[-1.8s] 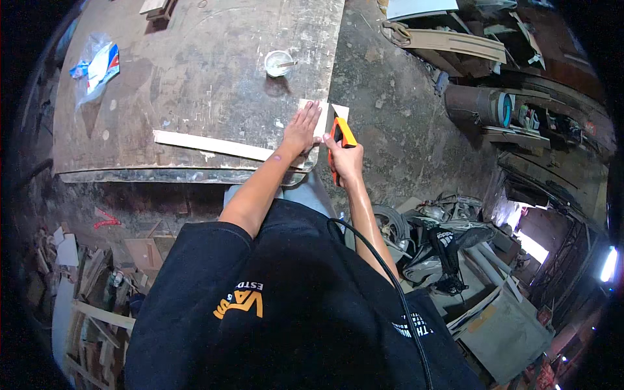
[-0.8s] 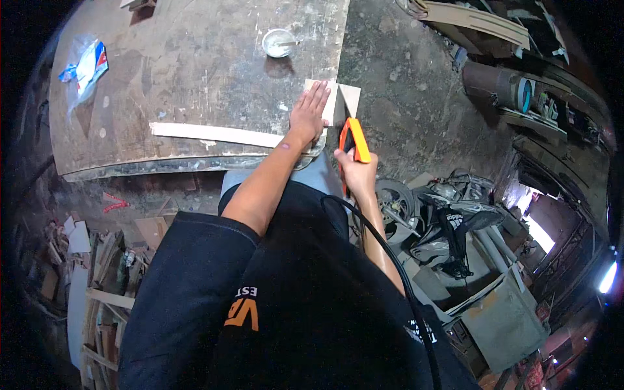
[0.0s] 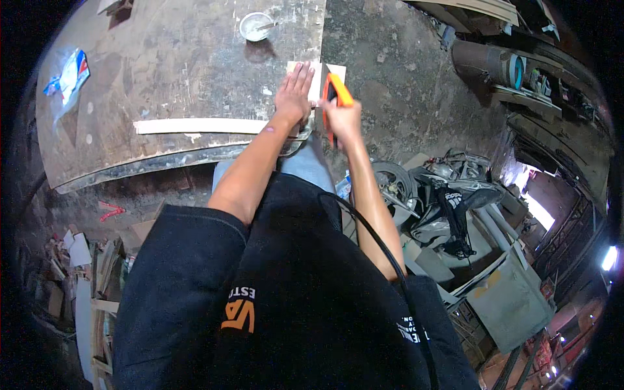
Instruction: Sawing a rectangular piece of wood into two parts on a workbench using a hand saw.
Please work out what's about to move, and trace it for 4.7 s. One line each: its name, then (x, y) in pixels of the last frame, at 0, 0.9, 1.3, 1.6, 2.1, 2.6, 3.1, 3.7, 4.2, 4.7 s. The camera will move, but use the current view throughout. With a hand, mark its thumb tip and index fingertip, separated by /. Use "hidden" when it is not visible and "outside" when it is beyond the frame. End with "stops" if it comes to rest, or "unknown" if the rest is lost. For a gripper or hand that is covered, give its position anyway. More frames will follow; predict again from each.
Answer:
hand saw with orange and yellow handle: (331, 90) (331, 111) (328, 111) (326, 110) (330, 106) (325, 102) (327, 97) (325, 89) (330, 84) (329, 96)
right hand: (318, 107)/(328, 117) (318, 135)/(329, 145) (317, 131)/(327, 142) (315, 133)/(325, 144) (316, 131)/(327, 142) (314, 128)/(323, 139) (315, 116)/(324, 122) (317, 101)/(325, 106) (317, 97)/(324, 106) (317, 107)/(327, 116)

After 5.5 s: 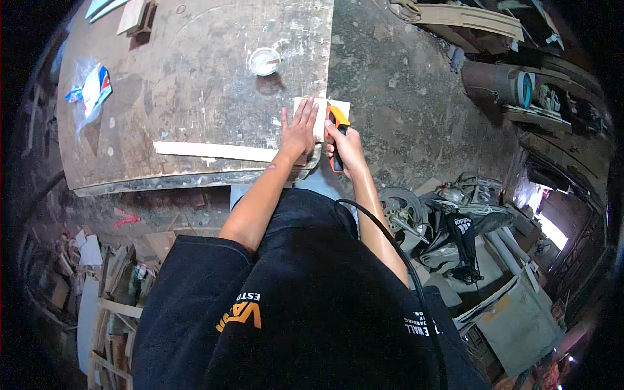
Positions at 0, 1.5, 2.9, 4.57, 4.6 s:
hand saw with orange and yellow handle: (334, 119) (338, 131) (338, 127) (339, 142) (341, 144)
small rectangular wooden board: (322, 119) hidden hidden (330, 128) (331, 128)
right hand: (326, 124)/(328, 134) (330, 138)/(336, 150) (331, 138)/(339, 149) (332, 164)/(336, 177) (333, 166)/(337, 178)

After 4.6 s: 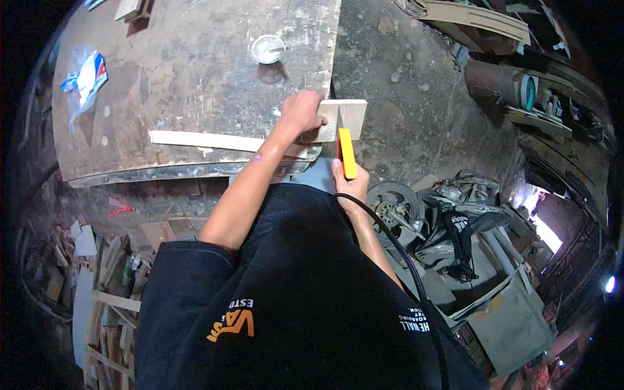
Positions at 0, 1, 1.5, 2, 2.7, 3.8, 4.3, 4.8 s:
hand saw with orange and yellow handle: (343, 136) (336, 124) (332, 121) (337, 128) (342, 129) (347, 143) (349, 144) (361, 159)
small rectangular wooden board: (333, 120) (333, 108) (329, 102) (330, 114) (333, 114) (333, 105) stops
left hand: (325, 116)/(321, 96) (316, 110)/(317, 105) (312, 109)/(311, 104) (312, 117)/(313, 112) (319, 116)/(318, 113) (319, 105)/(319, 104) stops
right hand: (335, 159)/(338, 171) (319, 150)/(323, 165) (319, 151)/(322, 163) (323, 157)/(323, 166) (329, 162)/(331, 173) (333, 170)/(333, 184) (334, 169)/(336, 184) (348, 189)/(347, 202)

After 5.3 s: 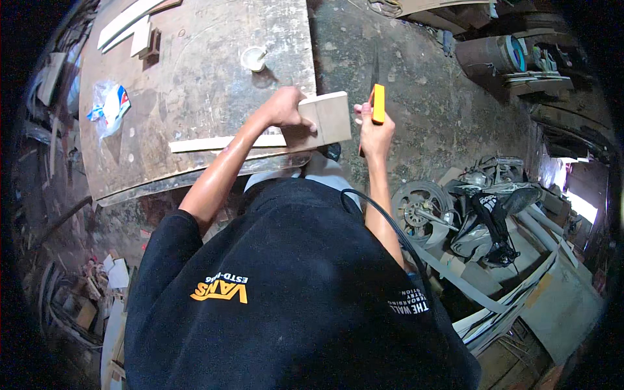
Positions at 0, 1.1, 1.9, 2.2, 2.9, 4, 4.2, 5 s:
hand saw with orange and yellow handle: (376, 94) (341, 106) (342, 118) (338, 117) (341, 105) (378, 89) (358, 108) (395, 126)
small rectangular wooden board: (317, 121) (309, 145) (313, 111) (311, 112) (314, 120) (317, 113) (324, 107) (320, 104)
left hand: (311, 129)/(304, 112) (305, 150)/(298, 139) (311, 113)/(310, 86) (303, 130)/(311, 89) (311, 118)/(283, 101) (313, 102)/(308, 86) (316, 106)/(317, 96) (328, 123)/(320, 123)
right hand: (362, 106)/(362, 114) (342, 119)/(342, 129) (331, 126)/(337, 133) (327, 125)/(335, 133) (335, 118)/(341, 120) (365, 107)/(372, 113) (356, 118)/(360, 127) (386, 135)/(386, 140)

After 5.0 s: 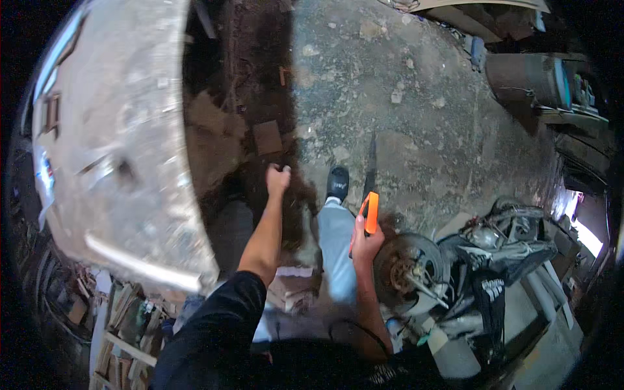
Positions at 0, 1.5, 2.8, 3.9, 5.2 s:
hand saw with orange and yellow handle: (371, 197) (348, 338) (275, 221) (224, 254) (139, 294)
small rectangular wooden board: (267, 136) (256, 309) (212, 214) (227, 219) (216, 218)
left hand: (278, 167)/(268, 164) (154, 382)/(194, 326) (156, 232)/(175, 227) (188, 195)/(186, 189) (186, 193)/(183, 190)
right hand: (352, 215)/(352, 222) (321, 354)/(350, 347) (240, 237)/(264, 239) (223, 280)/(234, 289) (138, 301)/(162, 315)

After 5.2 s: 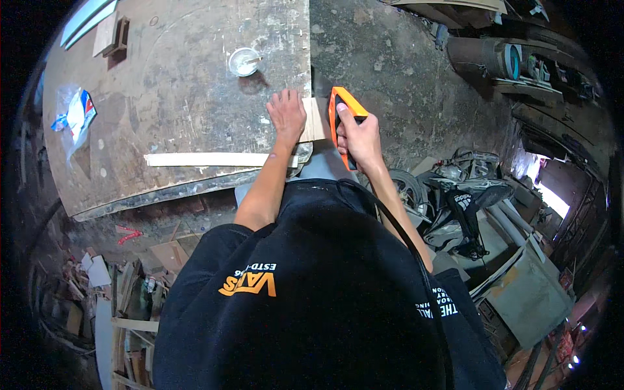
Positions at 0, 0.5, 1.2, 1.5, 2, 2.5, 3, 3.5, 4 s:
hand saw with orange and yellow handle: (337, 103) (334, 108) (331, 106) (330, 101) (353, 116) (387, 152) (364, 136) (360, 121) (359, 122)
left hand: (302, 95)/(298, 94) (308, 95)/(304, 92) (308, 95)/(304, 93) (308, 94)/(305, 93) (307, 96)/(298, 93) (314, 106)/(329, 98) (290, 114)/(307, 83) (310, 121)/(303, 92) (312, 121)/(306, 96)
right hand: (340, 104)/(340, 119) (344, 113)/(343, 129) (334, 108)/(335, 125) (327, 100)/(330, 116) (377, 114)/(375, 134) (384, 150)/(379, 160) (367, 149)/(361, 161) (372, 133)/(368, 152) (374, 136)/(368, 153)

